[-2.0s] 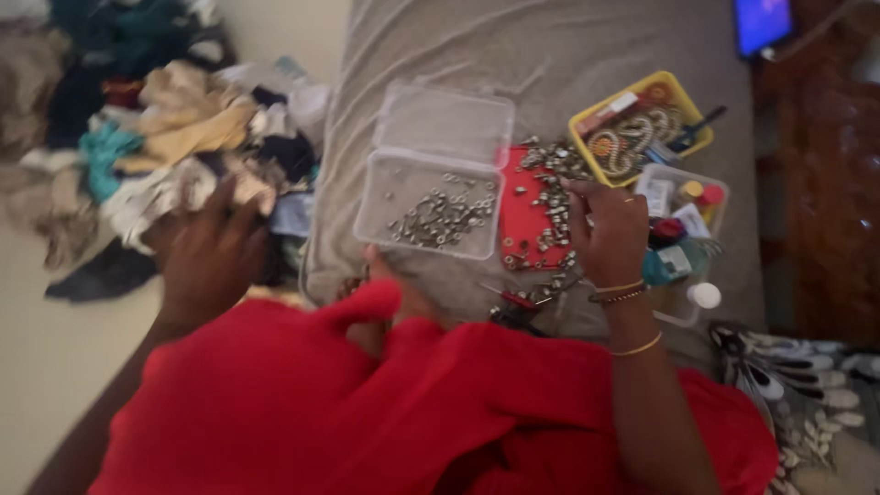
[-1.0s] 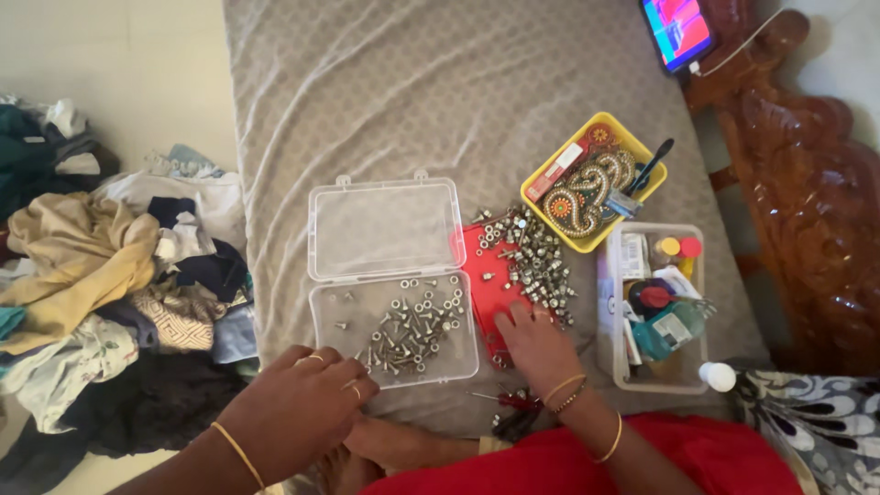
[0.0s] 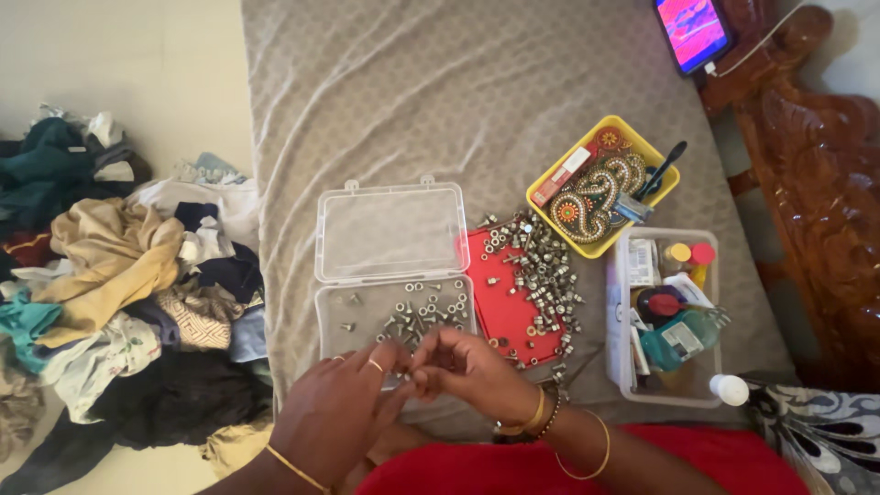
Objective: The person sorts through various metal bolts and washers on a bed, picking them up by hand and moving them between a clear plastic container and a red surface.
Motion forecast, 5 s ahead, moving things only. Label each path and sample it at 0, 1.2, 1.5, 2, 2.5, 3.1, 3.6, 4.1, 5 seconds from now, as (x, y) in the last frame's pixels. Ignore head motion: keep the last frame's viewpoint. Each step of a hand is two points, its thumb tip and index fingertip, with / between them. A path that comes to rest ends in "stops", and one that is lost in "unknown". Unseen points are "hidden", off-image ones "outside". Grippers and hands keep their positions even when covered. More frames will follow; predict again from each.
small steel bolt with nuts: (407, 375) (438, 343) (421, 342) (409, 342) (407, 346) (413, 353) (411, 354) (411, 355) hidden
left hand: (408, 393)/(399, 364) (435, 359)/(429, 341) (419, 355)/(411, 344) (405, 354)/(394, 344) (403, 356)/(392, 348) (407, 364)/(396, 359) (405, 365)/(394, 361) (401, 368)/(393, 358) (387, 371)/(390, 337)
right hand: (422, 375)/(420, 366) (438, 359)/(443, 332) (446, 360)/(438, 343) (432, 376)/(445, 358) (428, 379)/(439, 345) (418, 394)/(422, 329) (417, 395)/(418, 327) (413, 404)/(415, 344) (512, 293)/(509, 283)

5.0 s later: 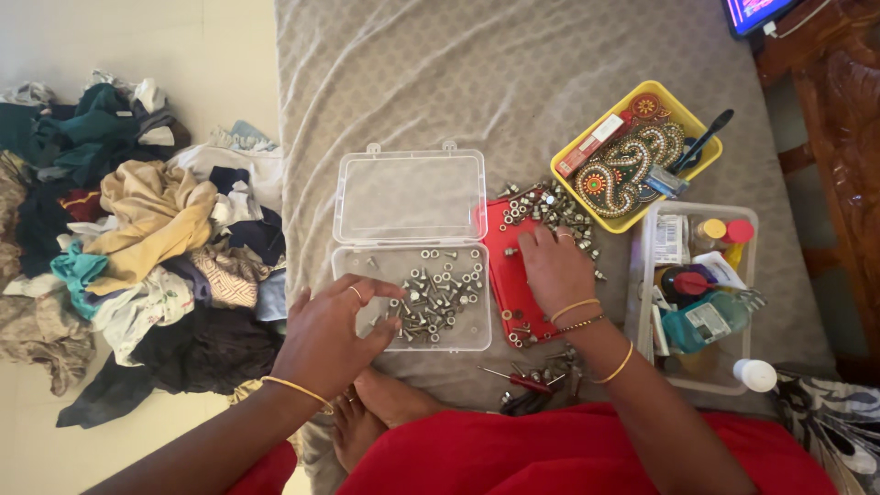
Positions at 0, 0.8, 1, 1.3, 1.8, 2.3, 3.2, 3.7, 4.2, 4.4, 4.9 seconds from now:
small steel bolt with nuts: hidden (486, 284) (475, 289) (438, 298) (434, 309) (432, 310) (421, 300) hidden hidden hidden hidden
left hand: (395, 326)/(400, 293) (423, 328)/(426, 303) (427, 327)/(429, 302) (429, 329)/(425, 303) (423, 317)/(426, 303) (426, 317)/(423, 307) (417, 309)/(410, 306) (419, 310)/(411, 299) (413, 311)/(409, 297) (414, 311)/(411, 297) (439, 321)/(443, 303)
right hand: (533, 258)/(531, 247) (484, 271)/(474, 265) (477, 279)/(458, 267) (448, 299)/(440, 279) (448, 305)/(446, 287) (462, 291)/(448, 279) (489, 267)/(458, 291) (501, 271)/(512, 252) (538, 251)/(535, 234) (541, 253)/(532, 238) (492, 264)/(492, 260)

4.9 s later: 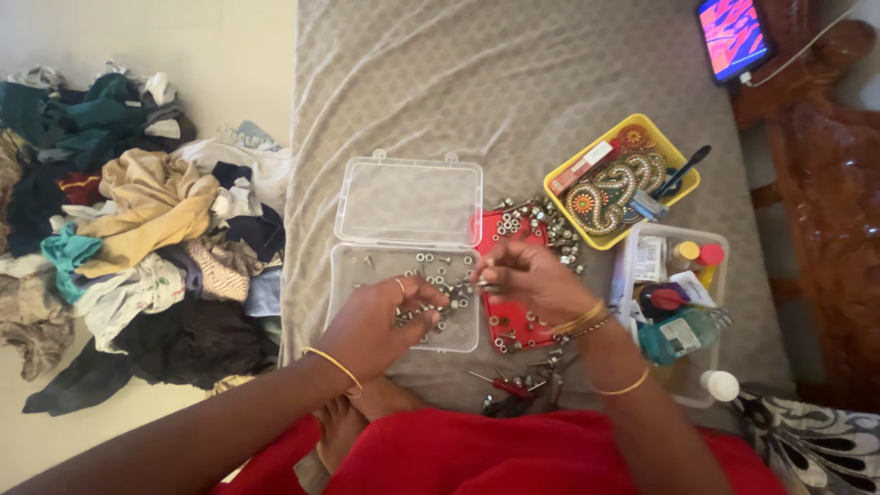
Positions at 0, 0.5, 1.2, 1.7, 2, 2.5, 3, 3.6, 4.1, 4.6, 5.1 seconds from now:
small steel bolt with nuts: (478, 282) (470, 297) (428, 319) (435, 315) (432, 315) (433, 311) (433, 308) (431, 302) (432, 301) (418, 296) (413, 298)
left hand: (436, 320)/(440, 303) (430, 318)/(441, 302) (420, 325)/(427, 297) (426, 327)/(427, 303) (425, 329)/(430, 302) (422, 325)/(423, 297) (421, 317)/(424, 296) (430, 313)/(429, 296) (427, 312)/(424, 293) (415, 305)/(410, 285) (404, 312)/(404, 295)
right hand: (488, 271)/(488, 268) (471, 265)/(443, 269) (445, 307)/(432, 280) (440, 310)/(435, 287) (448, 297)/(442, 276) (443, 301)/(439, 302) (447, 297)/(442, 300) (442, 309)/(446, 288) (466, 288)/(452, 287) (430, 339)/(451, 330) (422, 360)/(421, 299)

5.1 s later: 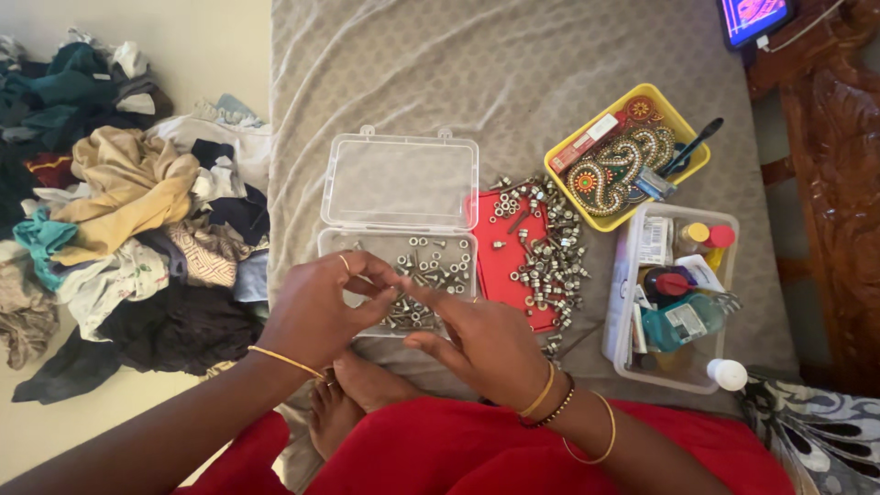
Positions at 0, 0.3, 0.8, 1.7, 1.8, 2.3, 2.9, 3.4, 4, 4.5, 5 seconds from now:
left hand: (392, 298)/(391, 280) (388, 305)/(386, 287) (389, 306)/(387, 290) (399, 315)/(397, 281) (401, 317)/(398, 279) (399, 323)/(398, 293) (400, 325)/(405, 294) (420, 319)/(415, 286) (414, 316)/(419, 301) (413, 323)/(402, 311) (412, 328)/(405, 314)
right hand: (411, 347)/(409, 284) (415, 333)/(417, 273) (412, 339)/(415, 283) (456, 306)/(439, 259) (449, 298)/(445, 263) (432, 308)/(427, 270) (442, 303)/(435, 267) (433, 309)/(424, 261) (426, 318)/(429, 272) (426, 306)/(429, 320) (438, 297)/(430, 314)

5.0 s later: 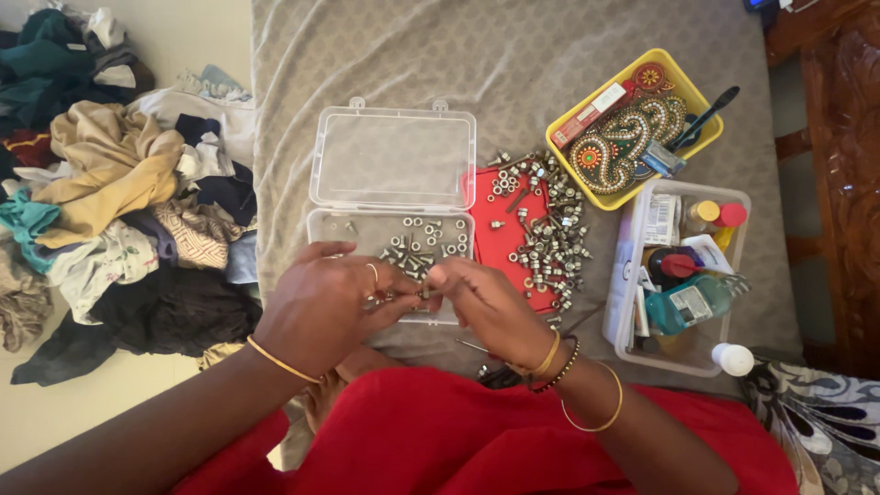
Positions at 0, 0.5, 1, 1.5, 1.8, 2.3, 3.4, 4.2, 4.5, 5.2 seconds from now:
steel bolt with hex nuts: (424, 293) (426, 296) (426, 298) (421, 300) (428, 299) (427, 296) (426, 296) (426, 285) (416, 291) (406, 292)
left hand: (411, 309)/(404, 294) (413, 310)/(408, 294) (408, 312)/(407, 294) (408, 318)/(405, 299) (411, 317)/(406, 299) (410, 316)/(407, 298) (410, 315)/(404, 301) (409, 301)/(408, 277) (409, 306)/(408, 283) (404, 307)/(396, 288)
right hand: (439, 276)/(430, 294) (439, 273)/(429, 286) (431, 329)/(434, 267) (427, 336)/(425, 265) (439, 279)/(430, 319) (444, 272)/(428, 298) (451, 266)/(427, 288) (434, 298)/(436, 252) (432, 292)/(426, 268) (413, 415)/(399, 374)

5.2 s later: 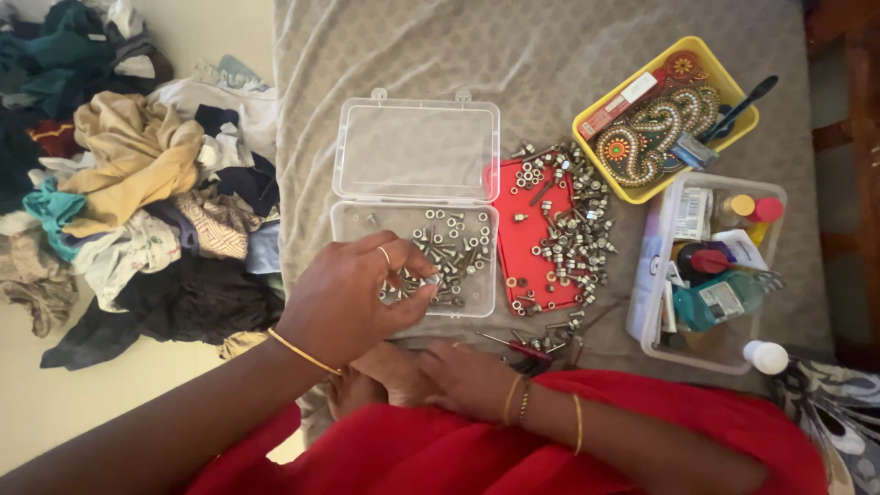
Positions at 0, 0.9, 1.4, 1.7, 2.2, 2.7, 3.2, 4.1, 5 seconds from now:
steel bolt with hex nuts: (432, 281) (426, 288) (427, 290) (424, 292) (432, 304) (437, 287) (440, 278) (440, 274) (438, 270)
left hand: (431, 295)/(422, 276) (423, 300)/(413, 283) (421, 305)/(415, 283) (422, 307)/(414, 288) (421, 318)/(416, 296) (430, 303)/(420, 280) (429, 278)/(417, 266) (427, 282)/(416, 273) (429, 284)/(414, 274)
right hand: (432, 403)/(418, 363) (440, 424)/(428, 400) (441, 414)/(429, 393) (461, 410)/(465, 381) (448, 306)/(412, 305) (444, 295)/(440, 293) (457, 287)/(448, 266) (461, 292)/(458, 277) (434, 316)/(439, 250)

